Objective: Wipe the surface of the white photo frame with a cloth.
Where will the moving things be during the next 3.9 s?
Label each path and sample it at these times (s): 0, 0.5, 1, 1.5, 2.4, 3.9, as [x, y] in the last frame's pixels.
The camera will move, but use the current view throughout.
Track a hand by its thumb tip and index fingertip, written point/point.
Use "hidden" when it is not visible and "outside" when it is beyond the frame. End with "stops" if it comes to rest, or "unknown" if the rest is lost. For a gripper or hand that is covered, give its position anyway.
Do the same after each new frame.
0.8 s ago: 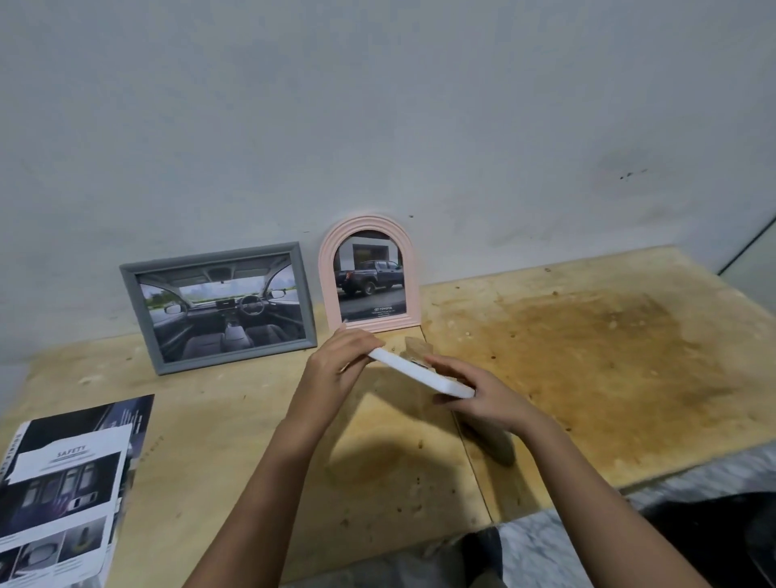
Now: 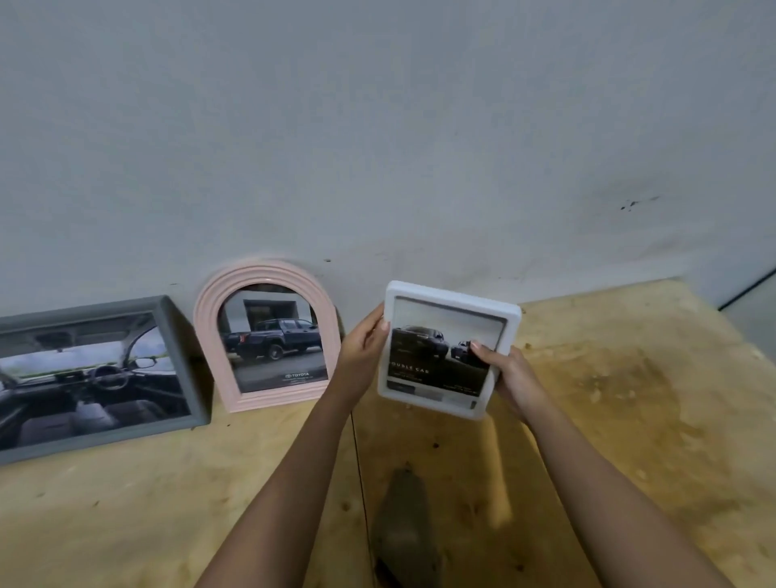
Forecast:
white photo frame: [447, 350] [448, 364] stops
brown cloth: [405, 533] [405, 533] [405, 533] [408, 529] [300, 507] [231, 555]
left hand: [388, 323]/[392, 301] [390, 359]/[400, 349] [376, 423]/[371, 404] [384, 554]/[377, 530] [261, 567]/[261, 513] [115, 536]/[133, 530]
right hand: [464, 345]/[462, 341] [472, 353]/[470, 353] [474, 414]/[506, 397] outside/[409, 525] [274, 544]/[272, 537] [266, 584]/[274, 580]

